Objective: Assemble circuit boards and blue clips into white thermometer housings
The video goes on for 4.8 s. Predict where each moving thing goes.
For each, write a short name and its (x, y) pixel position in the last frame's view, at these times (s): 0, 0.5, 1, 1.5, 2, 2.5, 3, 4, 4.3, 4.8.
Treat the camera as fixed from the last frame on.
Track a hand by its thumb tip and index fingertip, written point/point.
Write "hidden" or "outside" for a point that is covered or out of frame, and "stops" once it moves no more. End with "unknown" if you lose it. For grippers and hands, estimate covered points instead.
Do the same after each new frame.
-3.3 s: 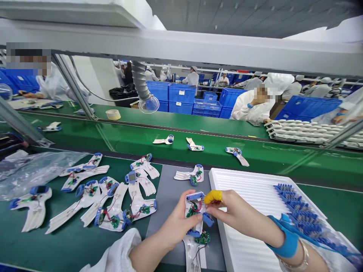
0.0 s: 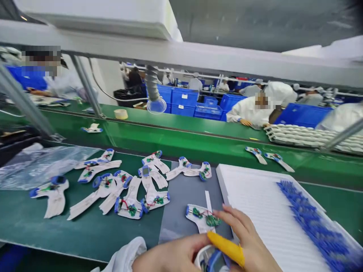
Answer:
white thermometer housing with circuit board: (210, 259) (201, 236) (202, 233) (202, 232) (201, 234) (175, 219) (207, 266) stops
white thermometer housing with circuit board: (202, 218) (202, 218) (202, 218) (202, 218) (202, 218) (212, 218) (193, 239) (247, 234) (269, 229) (290, 233)
left hand: outside/(227, 252) outside/(211, 234) outside/(212, 231) outside/(211, 227) (211, 265)/(210, 228) (179, 217)/(174, 202) (183, 228)/(203, 228) outside/(255, 230) outside/(270, 235) (277, 264)/(282, 237)
right hand: (219, 256)/(210, 232) (215, 245)/(213, 249) (217, 243)/(215, 244) (218, 234)/(210, 232) (209, 235)/(206, 240) (213, 244)/(213, 224) (210, 268)/(199, 255) (256, 244)/(253, 237) (272, 246)/(272, 239) (291, 255)/(286, 253)

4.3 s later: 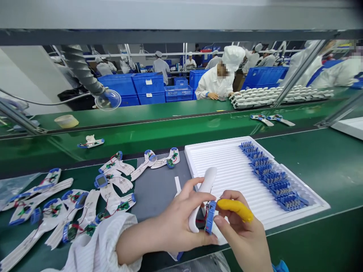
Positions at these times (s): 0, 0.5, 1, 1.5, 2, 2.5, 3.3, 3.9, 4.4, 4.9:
white thermometer housing with circuit board: (203, 202) (220, 196) (218, 194) (216, 198) (211, 202) (203, 199) (183, 200) (166, 202) (178, 213) (172, 206)
small blue clip: hidden hidden hidden hidden hidden hidden hidden (279, 205) (190, 222) (184, 209)
left hand: (216, 247)/(216, 202) (225, 225)/(229, 198) (215, 215)/(228, 198) (217, 223)/(225, 201) (225, 243)/(219, 197) (218, 244)/(208, 186) (191, 196)/(189, 183) (167, 188)/(166, 183) (184, 221)/(178, 187) (177, 212)/(169, 180)
right hand: (217, 212)/(218, 206) (233, 213)/(230, 213) (233, 214)/(232, 220) (231, 216)/(232, 222) (230, 209)/(221, 212) (215, 207)/(209, 204) (243, 203)/(240, 201) (274, 199)/(277, 204) (190, 208)/(188, 209) (188, 212)/(183, 203)

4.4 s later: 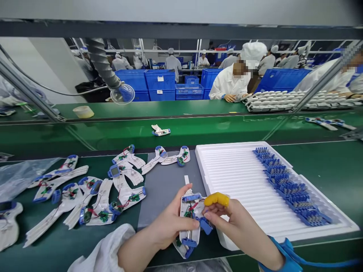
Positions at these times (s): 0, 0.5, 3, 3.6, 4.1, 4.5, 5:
white thermometer housing with circuit board: (192, 213) (186, 205) (184, 208) (188, 210) (187, 205) (187, 211) (186, 208)
small blue clip: (205, 224) (197, 210) hidden hidden hidden hidden hidden
left hand: (200, 222)/(190, 187) (193, 212)/(182, 179) (196, 252)/(197, 203) (203, 254)/(202, 208) (199, 239)/(197, 204) (200, 248)/(198, 204) (201, 244)/(191, 204)
right hand: (205, 210)/(203, 210) (202, 213)/(196, 203) unknown

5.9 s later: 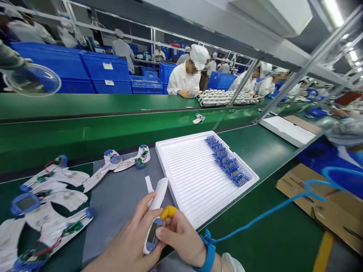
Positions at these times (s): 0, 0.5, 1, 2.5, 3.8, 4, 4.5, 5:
white thermometer housing with circuit board: (155, 219) (131, 213) (129, 219) (133, 222) (135, 209) (135, 210) (135, 211) (128, 209)
small blue clip: hidden hidden hidden (219, 171) (143, 212) (141, 212) (142, 209) (133, 204)
left hand: (158, 235)/(162, 215) (138, 205)/(130, 194) (135, 199)/(130, 192) (128, 208)/(129, 200) (131, 217)/(121, 186) (130, 219)/(122, 186) (131, 216)/(124, 187) (124, 209)/(118, 183)
right hand: (156, 231)/(154, 226) (240, 177)/(242, 179) (238, 179)/(241, 182) (221, 171)/(218, 170) (148, 213)/(140, 203) (145, 212)/(138, 204) (144, 210)/(145, 210) (132, 210)/(137, 193)

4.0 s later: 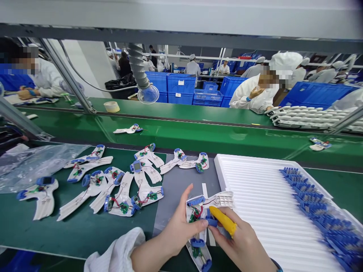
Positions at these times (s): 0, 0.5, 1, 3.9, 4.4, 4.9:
white thermometer housing with circuit board: (199, 214) (198, 215) (193, 209) outside stops
white thermometer housing with circuit board: (197, 163) (197, 163) (197, 163) (197, 163) (205, 190) (196, 183)
small blue clip: (211, 221) (209, 218) (205, 209) hidden hidden hidden
left hand: (208, 222)/(191, 186) (208, 219)/(192, 188) (204, 209)/(189, 182) unknown
right hand: (215, 223)/(210, 211) (213, 221)/(210, 220) (206, 214)/(207, 199) unknown

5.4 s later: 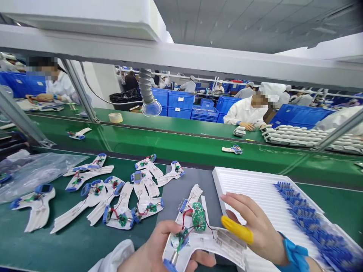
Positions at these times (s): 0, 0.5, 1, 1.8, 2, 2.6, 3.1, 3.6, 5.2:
white thermometer housing with circuit board: (191, 200) (191, 200) (191, 200) (191, 200) (191, 200) (191, 200) (191, 200) (200, 178) (210, 179)
white thermometer housing with circuit board: (196, 238) (203, 218) (213, 254) (206, 223) (206, 231) (206, 231) (205, 232) (186, 213) (204, 202)
left hand: (181, 226)/(206, 232) (204, 251)/(211, 210) outside/(231, 241) (217, 254)/(218, 224) (222, 269)/(220, 228) outside/(212, 227) (217, 264)/(212, 227) (186, 217)/(185, 194) (210, 202)/(200, 188)
right hand: (232, 209)/(218, 208) (220, 236)/(209, 224) (234, 262)/(229, 251) (222, 241)/(220, 241) (223, 243)/(224, 248) (214, 241)/(210, 243) (211, 236)/(209, 240) (195, 189)/(196, 187) (257, 173)/(257, 174)

